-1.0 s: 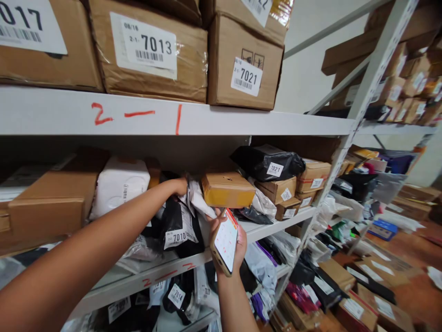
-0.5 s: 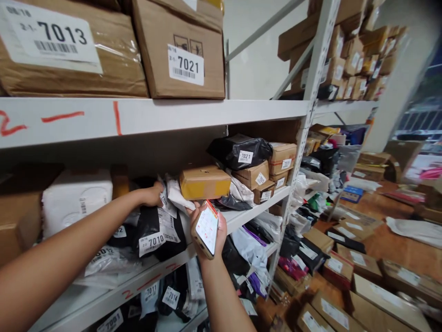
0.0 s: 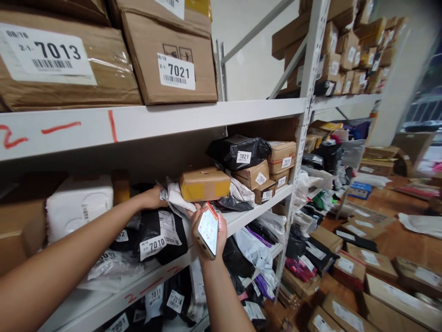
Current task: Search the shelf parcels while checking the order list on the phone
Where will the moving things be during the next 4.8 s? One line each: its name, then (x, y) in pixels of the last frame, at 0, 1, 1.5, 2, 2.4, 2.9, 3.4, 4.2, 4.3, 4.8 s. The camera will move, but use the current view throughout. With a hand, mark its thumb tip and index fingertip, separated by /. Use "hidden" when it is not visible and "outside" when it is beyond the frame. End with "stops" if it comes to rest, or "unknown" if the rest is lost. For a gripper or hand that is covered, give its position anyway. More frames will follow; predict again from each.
smartphone: (207, 230) (209, 230) (209, 230) (209, 229) (205, 229) (174, 279) (184, 248) (177, 244) (181, 254) (194, 265)
black plastic parcel labeled 7010: (160, 234) (160, 234) (160, 234) (160, 234) (162, 232) (155, 225) (150, 217) (145, 222) (143, 226) (153, 227)
left hand: (165, 206)/(168, 197) (166, 198)/(160, 199) (159, 201)/(161, 200) (172, 200)/(169, 201) (179, 197)/(174, 202) (180, 193)/(177, 197) (179, 198)/(176, 200) (175, 199)/(173, 198) (172, 204)/(171, 202) (154, 212)/(165, 206)
right hand: (218, 212)/(197, 203) (217, 212)/(196, 204) (217, 211)/(197, 204) (217, 211)/(197, 203) (216, 211)/(197, 203) (183, 253)/(164, 245) (195, 223)/(182, 208) (190, 226)/(182, 209) (191, 231)/(182, 215) (203, 247)/(200, 221)

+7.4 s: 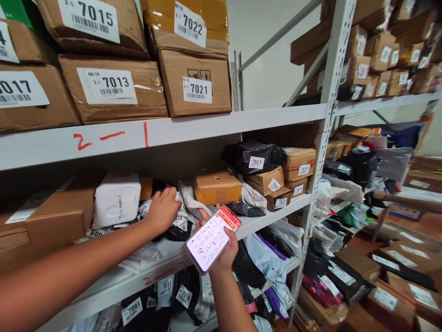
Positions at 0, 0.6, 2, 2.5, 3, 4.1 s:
smartphone: (213, 238) (215, 237) hidden (214, 251) (219, 237) (217, 239)

